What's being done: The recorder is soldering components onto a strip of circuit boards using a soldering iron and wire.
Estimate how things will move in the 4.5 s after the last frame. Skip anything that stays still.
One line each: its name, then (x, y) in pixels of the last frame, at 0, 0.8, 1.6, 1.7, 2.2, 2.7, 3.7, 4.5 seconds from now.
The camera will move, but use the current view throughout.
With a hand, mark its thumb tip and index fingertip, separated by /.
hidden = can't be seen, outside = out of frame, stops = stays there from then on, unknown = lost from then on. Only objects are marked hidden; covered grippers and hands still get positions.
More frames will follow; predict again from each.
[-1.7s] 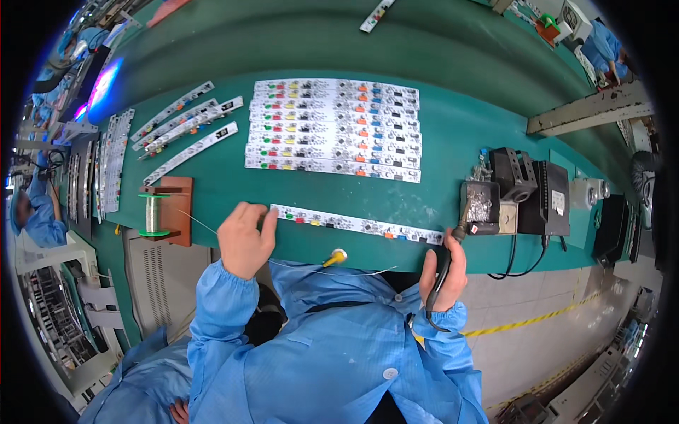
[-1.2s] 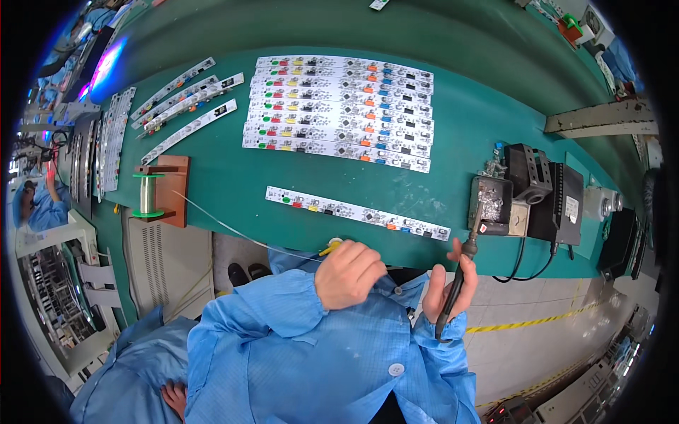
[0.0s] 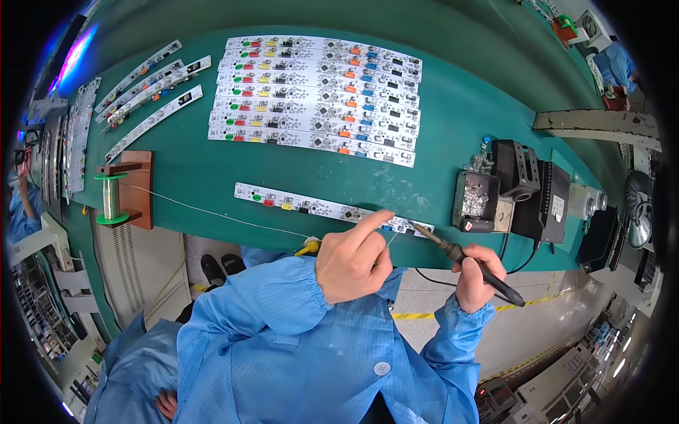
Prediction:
soldering iron: (469, 263) (468, 249) (467, 247) (466, 247) (467, 247) (464, 270) (472, 251) (466, 242)
left hand: (381, 248)/(373, 252) (377, 244)/(372, 248) (380, 243)/(375, 247) (380, 243)/(375, 247) (379, 245)/(374, 248) (377, 253)/(372, 256) (384, 257)/(375, 264) (385, 256)/(374, 267)
right hand: (469, 262)/(469, 248) (463, 248)/(458, 238) (461, 246)/(457, 236) (461, 246)/(457, 236) (467, 246)/(461, 238) (454, 274)/(472, 256) (468, 254)/(466, 240) (462, 242)/(456, 233)

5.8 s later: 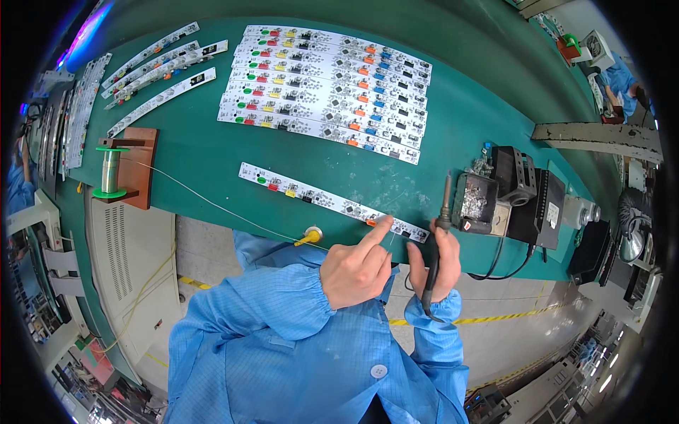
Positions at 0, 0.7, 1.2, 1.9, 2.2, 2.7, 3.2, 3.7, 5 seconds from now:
soldering iron: (438, 240) (429, 235) (434, 224) (397, 280) (397, 278) (397, 280) (394, 281) (389, 281) (464, 263)
solder wire: (260, 227) (258, 228) (237, 227) (229, 221) (228, 222) (228, 221) (227, 221) (227, 221) (205, 198)
left hand: (385, 257)/(374, 262) (382, 259)/(375, 263) (354, 250)/(349, 252) (348, 236)/(343, 237) (349, 236)/(344, 236) (349, 236)/(344, 236) (349, 233)/(346, 233) (350, 231)/(346, 231) (351, 237)/(341, 243)
right hand: (417, 246)/(438, 227) (412, 241)/(431, 224) (420, 231)/(435, 209) (391, 277)/(392, 268) (391, 274)/(394, 263) (393, 275)/(394, 264) (390, 275)/(390, 265) (389, 277)/(388, 268) (455, 266)/(466, 249)

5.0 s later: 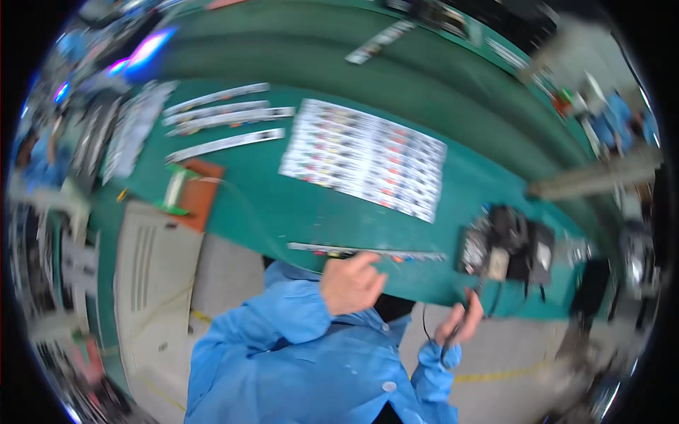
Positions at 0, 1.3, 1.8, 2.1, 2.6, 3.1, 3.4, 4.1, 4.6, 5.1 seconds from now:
soldering iron: (470, 304) (449, 260) (458, 285) (474, 303) (471, 288) (477, 303) (476, 305) (476, 289) (468, 287) (445, 230)
solder wire: (265, 233) (305, 264) stops
white circuit board strip: (367, 252) (370, 246) (374, 250) (380, 262) (378, 269) (377, 266) (389, 260) (380, 260) (409, 66) (414, 67)
left hand: (378, 279)/(370, 283) (298, 245)/(301, 233) (285, 245)/(292, 234) (278, 252)/(287, 239) (287, 268)/(293, 253) (273, 258)/(281, 242) (270, 248)/(277, 228) (282, 250)/(290, 236) (335, 75)/(337, 78) (276, 165)/(262, 170)
right hand: (462, 307)/(472, 293) (438, 263)/(449, 246) (443, 283)/(458, 273) (449, 302)/(475, 302) (450, 296)/(473, 283) (445, 305)/(480, 301) (441, 307)/(478, 305) (451, 297)/(480, 289) (448, 291)/(471, 280) (423, 236)/(448, 214)

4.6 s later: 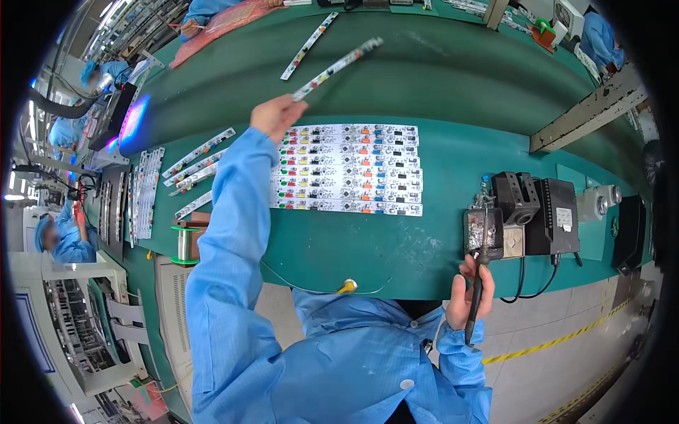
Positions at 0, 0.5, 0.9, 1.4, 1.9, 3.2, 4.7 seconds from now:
soldering iron: (478, 273) (439, 218) (451, 269) (462, 283) (471, 262) (469, 264) (481, 288)
solder wire: (286, 283) (286, 283) (286, 283) (298, 278) (305, 277) (305, 278) (287, 276)
white circuit board strip: (335, 67) (310, 79) stops
white circuit board strip: (344, 205) (344, 205) (359, 247) stops
left hand: (290, 96)/(295, 97) (261, 199)/(252, 206) (287, 236)/(280, 238) (383, 315)/(387, 305) (398, 294)/(396, 293) (401, 276)/(393, 279) (382, 301)/(378, 297)
right hand: (458, 281)/(481, 265) (418, 230)/(438, 201) (434, 276)/(453, 253) (447, 303)/(463, 275) (481, 280)/(475, 253) (468, 261)/(462, 255) (475, 295)/(487, 275)

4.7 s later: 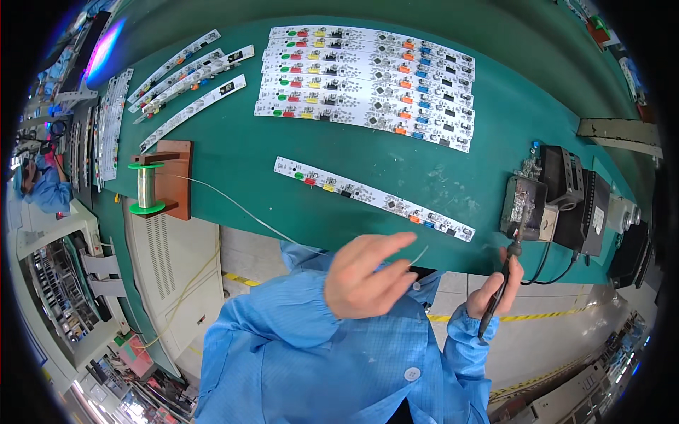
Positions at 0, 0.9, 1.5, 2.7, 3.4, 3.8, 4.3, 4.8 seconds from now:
soldering iron: (507, 268) (508, 260) (514, 263) (510, 250) (494, 218) (496, 256) (471, 272) (508, 258)
solder wire: (281, 234) (284, 242) (284, 242) (284, 242) (284, 242) (294, 242) (321, 260) (317, 235)
white circuit board strip: (378, 198) (385, 215) (394, 237) outside (421, 5) (421, 5) (421, 5) hidden
white circuit board strip: (366, 119) (366, 119) (366, 119) (366, 119) (374, 171) (385, 202) stops
left hand: (402, 271)/(401, 267) (270, 184)/(271, 179) (269, 226)/(274, 209) outside/(321, 2) (268, 152)/(257, 158) (378, 274)/(388, 265) (424, 301)/(430, 295) (425, 246)/(421, 249)
right hand: (500, 275)/(515, 255) (484, 255)/(510, 256) (487, 267)/(518, 259) (496, 255)/(515, 236) (467, 222)/(500, 198) (467, 262)/(501, 247) (442, 290)/(476, 265) (511, 261)/(507, 245)

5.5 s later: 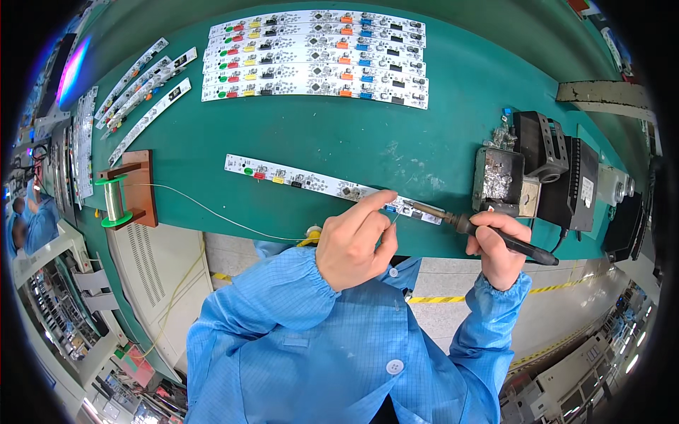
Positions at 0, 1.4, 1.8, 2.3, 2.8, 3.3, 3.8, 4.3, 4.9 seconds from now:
soldering iron: (481, 230) (495, 245) (483, 233) (482, 229) (486, 230) (491, 250) (464, 220) (483, 258) (490, 237)
white circuit board strip: (333, 187) (334, 186) (334, 185) (334, 186) (335, 186) (336, 186) (331, 185) (345, 213) (342, 219)
left hand: (387, 226)/(380, 231) (388, 226)/(382, 230) (388, 225)/(383, 229) (389, 225)/(384, 228) (389, 225)/(383, 230) (389, 243)/(385, 241) (228, 176)/(218, 156) (230, 194)/(229, 185) (220, 225)/(219, 208)
right hand: (482, 232)/(474, 219) (487, 254)/(501, 232) (484, 235)/(474, 223) (487, 230)/(476, 218) (492, 234)/(482, 222) (485, 261)/(502, 238) (445, 225)/(464, 204) (458, 244)/(483, 256) (458, 242)/(491, 231)

